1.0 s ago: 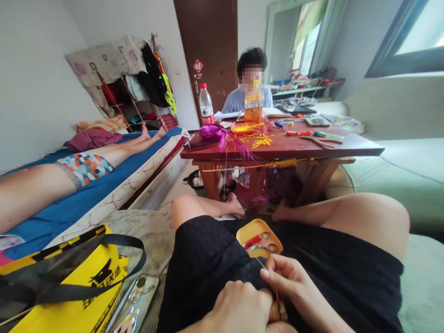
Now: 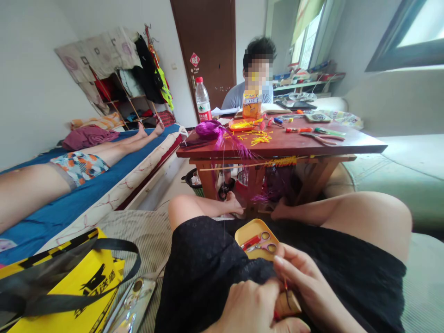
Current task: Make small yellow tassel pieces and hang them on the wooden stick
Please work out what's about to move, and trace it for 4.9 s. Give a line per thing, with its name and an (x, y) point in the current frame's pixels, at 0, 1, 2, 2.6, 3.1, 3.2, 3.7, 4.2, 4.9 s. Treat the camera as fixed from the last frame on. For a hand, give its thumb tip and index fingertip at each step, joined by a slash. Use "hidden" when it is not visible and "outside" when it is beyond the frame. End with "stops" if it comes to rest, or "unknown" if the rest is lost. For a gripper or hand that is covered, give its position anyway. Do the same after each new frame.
red thread spool: (287, 303) (220, 222) (231, 220) stops
small pink scissors: (262, 244) (262, 244) (262, 244) (258, 247) (268, 245) (277, 239) (265, 251) (261, 250) (261, 250)
yellow tassel piece on thin wire: (285, 280) (352, 209) (274, 226) (235, 231) (238, 240) (239, 241) (245, 234) (249, 236) (249, 238)
left hand: (307, 329)/(287, 298) (225, 209)/(228, 210) (271, 235)/(272, 244) (227, 220)/(223, 227) (229, 222)/(230, 230) (231, 221)/(232, 232) (241, 225)/(240, 237) (243, 229)/(243, 240) (244, 230)/(243, 240)
right hand: (272, 256)/(282, 272) (340, 195)/(351, 213) (274, 209)/(279, 223) (255, 237)/(255, 233) (280, 242)/(272, 242) (292, 241)/(284, 239) (262, 261)/(259, 263) (259, 257)/(250, 253) (260, 255)/(254, 260)

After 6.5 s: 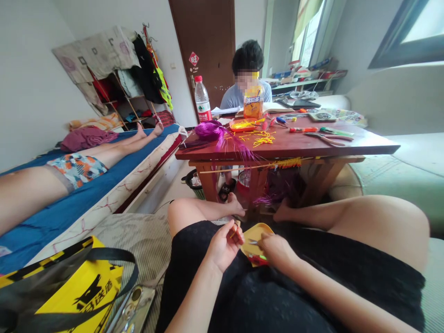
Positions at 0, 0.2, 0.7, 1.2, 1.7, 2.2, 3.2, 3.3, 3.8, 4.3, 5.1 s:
red lighter: (259, 261) (263, 255) (270, 243) (274, 251) (273, 251) (273, 251) (271, 249) (271, 249) (268, 234) (279, 265) hidden
yellow tassel piece on thin wire: (237, 232) (239, 236) (241, 243) (256, 245) (258, 245) (258, 245) (258, 244) (258, 245) (261, 249) (265, 244) (261, 245)
left hand: (235, 220)/(235, 232) (236, 222)/(234, 234) (241, 227)/(240, 241) (257, 241)/(256, 256) (259, 241)/(255, 257) (260, 241)/(257, 258) (259, 241)/(257, 256) (259, 241)/(256, 256) (256, 244)/(256, 266) (248, 240)/(250, 253) (261, 245)/(260, 252)
right hand: (260, 252)/(260, 245) (251, 263)/(249, 255) (269, 245)/(265, 250) (263, 232)/(272, 260) (265, 234)/(273, 263) (265, 234)/(273, 264) (266, 236)/(271, 262) (266, 236)/(271, 263) (265, 237)/(262, 245) (264, 235)/(255, 244) (260, 246)/(261, 254)

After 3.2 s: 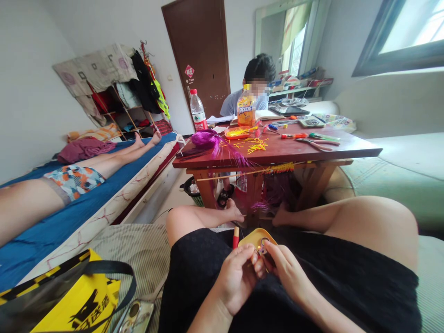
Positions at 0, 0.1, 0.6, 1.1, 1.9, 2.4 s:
red lighter: (265, 253) (265, 253) (266, 240) (275, 269) hidden hidden
left hand: (256, 246)/(254, 262) (256, 246)/(254, 262) (252, 249)/(253, 271) (245, 246)/(248, 259) (258, 250)/(258, 258) (239, 229)/(237, 236)
right hand: (263, 241)/(269, 268) (263, 241)/(269, 268) (264, 243)/(261, 250) (262, 240)/(254, 250) (258, 252)/(259, 260) (257, 253)/(258, 257)

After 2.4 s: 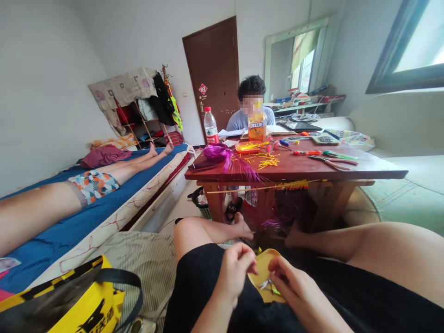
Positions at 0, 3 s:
right hand: (271, 275)/(272, 280) (237, 168)/(231, 166)

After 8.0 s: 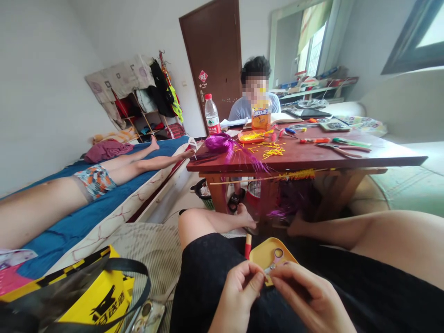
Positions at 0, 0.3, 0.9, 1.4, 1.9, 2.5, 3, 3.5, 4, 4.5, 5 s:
left hand: (266, 272)/(266, 283) (265, 273)/(264, 282) (264, 271)/(262, 286) (267, 271)/(264, 286) (268, 273)/(267, 289) (267, 275)/(267, 290) (267, 272)/(266, 289) (263, 273)/(266, 290) (262, 270)/(265, 290) (260, 270)/(264, 292) (255, 272)/(258, 261)
right hand: (271, 281)/(269, 285) (273, 283)/(271, 289) (275, 283)/(271, 289) (275, 284)/(271, 291) (275, 283)/(272, 292) (273, 283)/(272, 296) (273, 284)/(269, 292) (273, 279)/(268, 290) (273, 279)/(271, 286) (274, 281)/(268, 285) (277, 276)/(275, 285)

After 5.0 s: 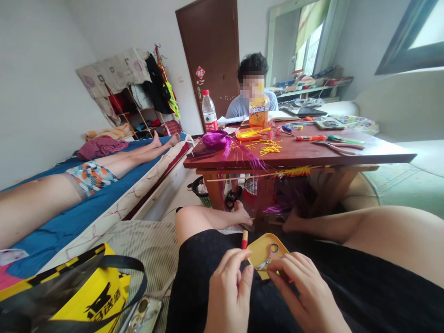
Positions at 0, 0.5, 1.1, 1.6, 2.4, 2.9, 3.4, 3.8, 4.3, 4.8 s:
red lighter: hidden hidden hidden hidden hidden hidden hidden (279, 266) (268, 264) (271, 263)
yellow tassel piece on thin wire: (262, 270) (262, 272) (268, 272) (265, 273) (267, 273) (264, 274) (240, 267) (238, 266) (248, 270) (254, 268)
left hand: (251, 267)/(255, 257) (259, 270)/(261, 279) (260, 274)/(262, 286) (260, 274)/(263, 285) (262, 275)/(263, 286) (259, 274)/(261, 281) (235, 256)/(241, 286) (233, 254)/(239, 286) (235, 258)/(242, 297) (232, 255)/(241, 294)
right hand: (273, 271)/(271, 280) (271, 273)/(268, 282) (272, 280)/(270, 279) (272, 283)/(270, 282) (272, 284)/(271, 284) (285, 270)/(284, 257) (270, 273)/(272, 269) (282, 269)/(282, 271) (267, 243)/(267, 279) (267, 248)/(272, 281)

